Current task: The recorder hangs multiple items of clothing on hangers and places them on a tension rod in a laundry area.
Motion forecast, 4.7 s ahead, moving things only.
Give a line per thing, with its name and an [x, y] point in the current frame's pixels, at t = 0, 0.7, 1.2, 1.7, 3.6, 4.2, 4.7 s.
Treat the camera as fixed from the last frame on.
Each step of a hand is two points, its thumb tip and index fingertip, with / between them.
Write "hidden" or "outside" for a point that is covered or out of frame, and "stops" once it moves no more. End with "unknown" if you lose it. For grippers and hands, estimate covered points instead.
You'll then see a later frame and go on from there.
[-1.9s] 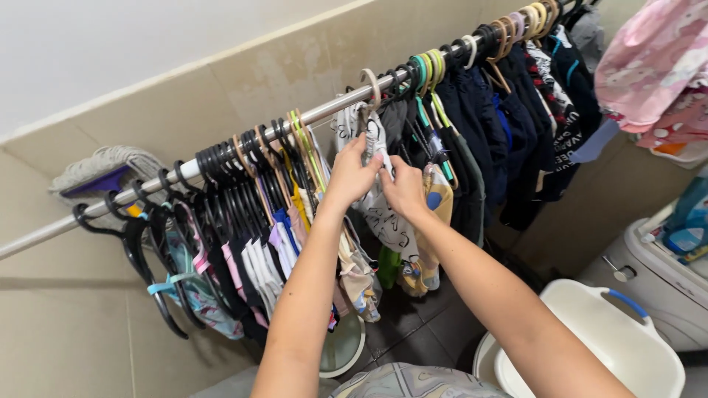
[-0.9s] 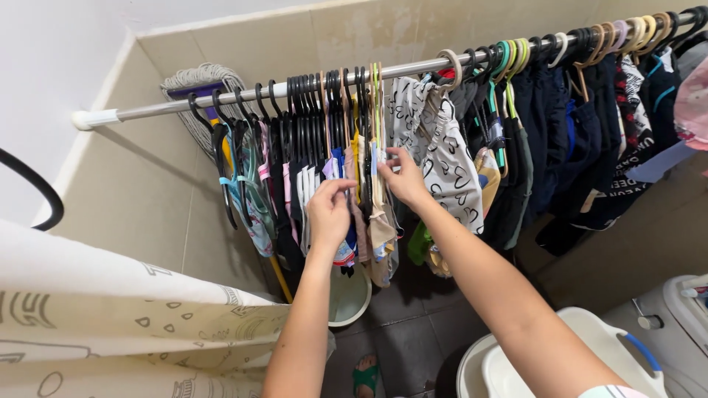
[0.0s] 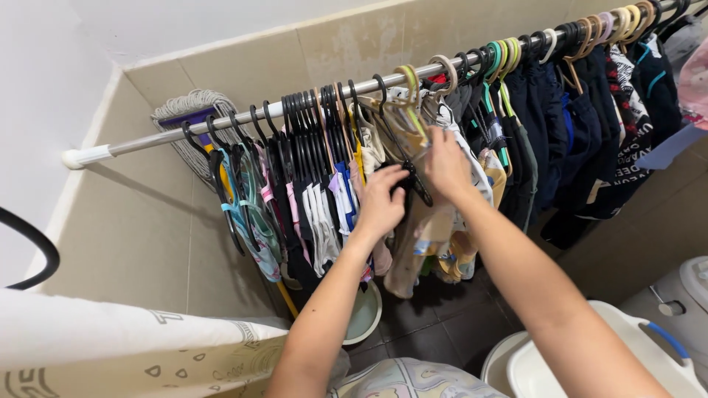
beige printed top on tan hanger: [426, 216] [441, 197] [455, 226] [452, 232] hidden hidden hidden
beige shirt on green hanger: [440, 199] [463, 181] hidden hidden hidden hidden hidden
black dotted top on hanger: [407, 182] [397, 186] [418, 177] [415, 182] [483, 175] stops
pink clip hanger with small laundry: [695, 72] [695, 72] [695, 72] [695, 72] outside outside outside
left hand: [400, 191]/[402, 172] [380, 190]/[385, 160] [318, 174]/[327, 159] [355, 176]/[363, 168] unknown
right hand: [429, 152]/[431, 128] [408, 180]/[396, 154] [464, 164]/[452, 133] [449, 181]/[440, 154] unknown

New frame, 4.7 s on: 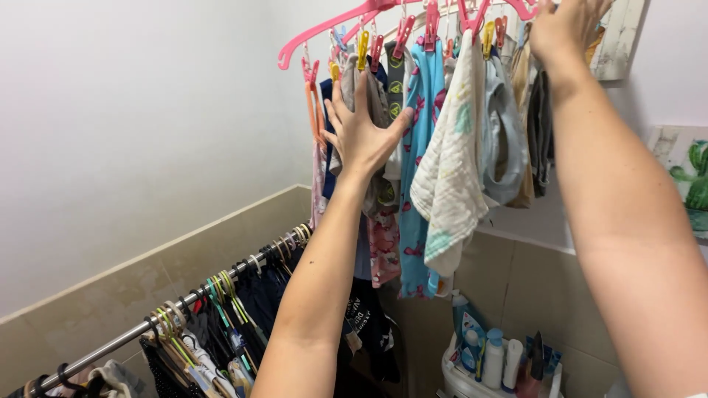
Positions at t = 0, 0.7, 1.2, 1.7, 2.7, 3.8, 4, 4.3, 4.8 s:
pink clip hanger with small laundry: [415, 144] [412, 152] [409, 139] [427, 121] [250, 327] stops
bunch of T-shirts on hangers: [94, 385] [94, 385] [94, 385] [94, 385] [94, 385] outside outside outside outside
left hand: [412, 116]/[363, 71] [413, 124]/[378, 80] [403, 125]/[370, 87] [382, 158]/[353, 115] [226, 395]/[234, 375] outside outside/[102, 397] outside/[118, 397] outside
right hand: [543, 7]/outside [519, 18]/[525, 26] [484, 22]/[473, 27] [528, 38]/[545, 21] [260, 345]/[256, 341] outside/[168, 329] outside/[165, 331] [164, 381]/[189, 331] [196, 363]/[211, 328]

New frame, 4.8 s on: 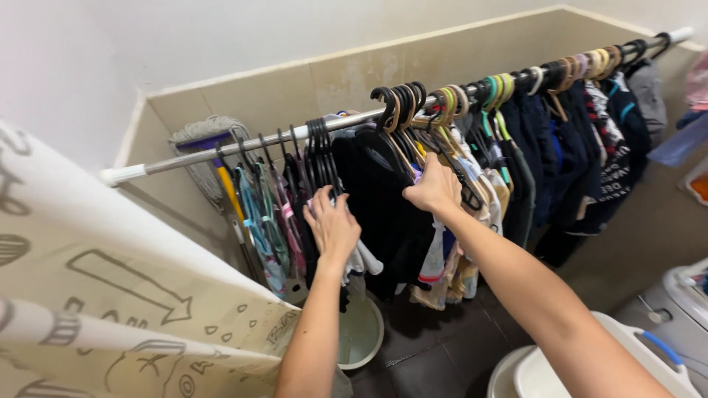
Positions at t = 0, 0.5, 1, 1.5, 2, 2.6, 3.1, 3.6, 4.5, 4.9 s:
bunch of T-shirts on hangers: [389, 210] [539, 259] outside outside outside outside outside stops
bunch of tank tops on black hangers: [304, 227] [304, 227] [304, 227] [304, 227] [304, 227] [304, 227] [304, 227] [333, 233] [355, 220] [357, 221]
left hand: [348, 213]/[346, 196] [508, 206]/[481, 112] outside outside outside outside [514, 129]/[519, 90] [302, 202]/[244, 195] [329, 214]/[330, 194] [340, 215]/[337, 195]
right hand: [414, 191]/[429, 165] [631, 230]/[646, 176] outside unknown

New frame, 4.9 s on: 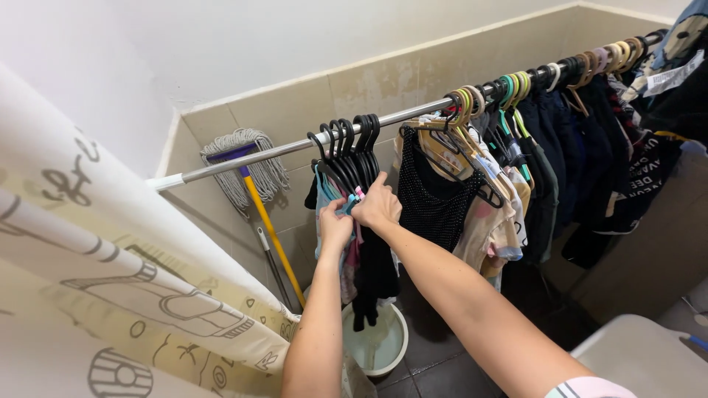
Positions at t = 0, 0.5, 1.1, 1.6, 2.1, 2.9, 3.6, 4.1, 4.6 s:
bunch of tank tops on black hangers: [360, 221] [360, 215] [368, 227] [376, 240] [495, 278] outside outside outside outside
left hand: [347, 218]/[345, 200] [343, 206]/[339, 187] [367, 184]/[351, 179] [383, 190]/[338, 169] [539, 185]/[432, 131] unknown
right hand: [360, 208]/[384, 178] [365, 197]/[389, 166] [360, 197]/[398, 173] [375, 198]/[413, 167] [485, 195]/[527, 128] unknown

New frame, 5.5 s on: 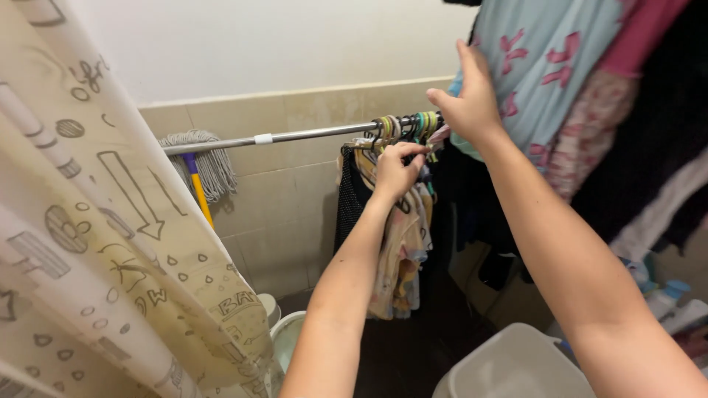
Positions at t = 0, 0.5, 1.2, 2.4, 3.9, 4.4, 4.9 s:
beige printed top on tan hanger: [396, 249] [396, 249] [398, 225] [220, 226] [195, 183] stops
beige shirt on green hanger: hidden hidden hidden [358, 207] [292, 217] [224, 203] [212, 187]
black dotted top on hanger: [352, 205] [362, 207] [344, 202] [197, 238] [189, 226] stops
gray jersey on tan hanger: hidden hidden hidden [317, 164] [317, 164] [317, 164] [327, 200]
left hand: [423, 157]/[428, 148] [398, 146]/[396, 133] [369, 157]/[367, 149] [188, 181]/[197, 162] [283, 168]/[283, 148] [237, 169]/[236, 156] [248, 162]/[253, 148]
right hand: [433, 91]/[461, 41] [423, 139]/[416, 121] [409, 157]/[397, 134] [226, 176]/[231, 156] [287, 165]/[280, 142] [349, 151]/[340, 131] [367, 158]/[368, 153]

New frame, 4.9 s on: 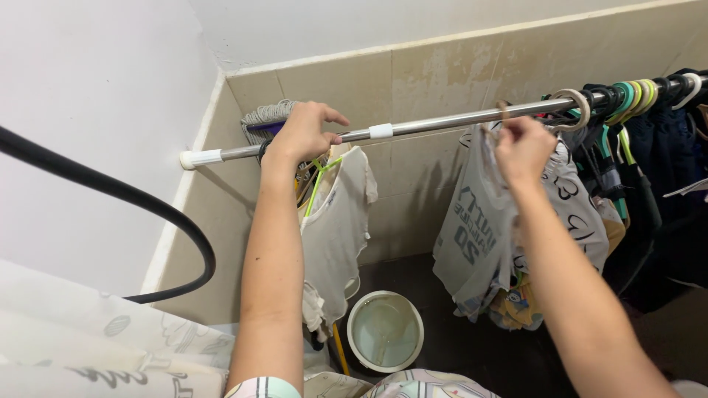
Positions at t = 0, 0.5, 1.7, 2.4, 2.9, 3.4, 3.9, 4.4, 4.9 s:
white heart-print shorts on hanger: [575, 210] [575, 210] [461, 222] [361, 234] [365, 223] [363, 239] stops
gray jersey on tan hanger: [481, 227] [392, 262] [345, 234] [339, 238] [339, 235] [339, 235] hidden hidden hidden
hanger with gray and green garments: hidden [503, 209] [503, 209] [503, 209] [503, 209] [492, 215] [388, 243] [386, 235] [408, 224]
hanger with gray and yellow garments: [612, 227] [612, 227] [612, 227] [612, 227] [612, 227] [612, 227] [612, 227] [612, 227] [533, 234]
left hand: [339, 141]/[346, 120] [354, 144]/[356, 117] [329, 147]/[332, 120] [327, 147]/[329, 120] [364, 149]/[361, 125] [366, 140]/[364, 120] [397, 151]/[398, 121] [378, 151]/[384, 127] [379, 154]/[385, 127]
right hand: [502, 130]/[505, 123] [357, 153]/[358, 143] [442, 136]/[450, 130] [346, 152]/[355, 143] [525, 149]/[544, 134] [479, 188]/[485, 171] [391, 200]/[397, 186] [447, 180]/[452, 166] [519, 185]/[519, 182]

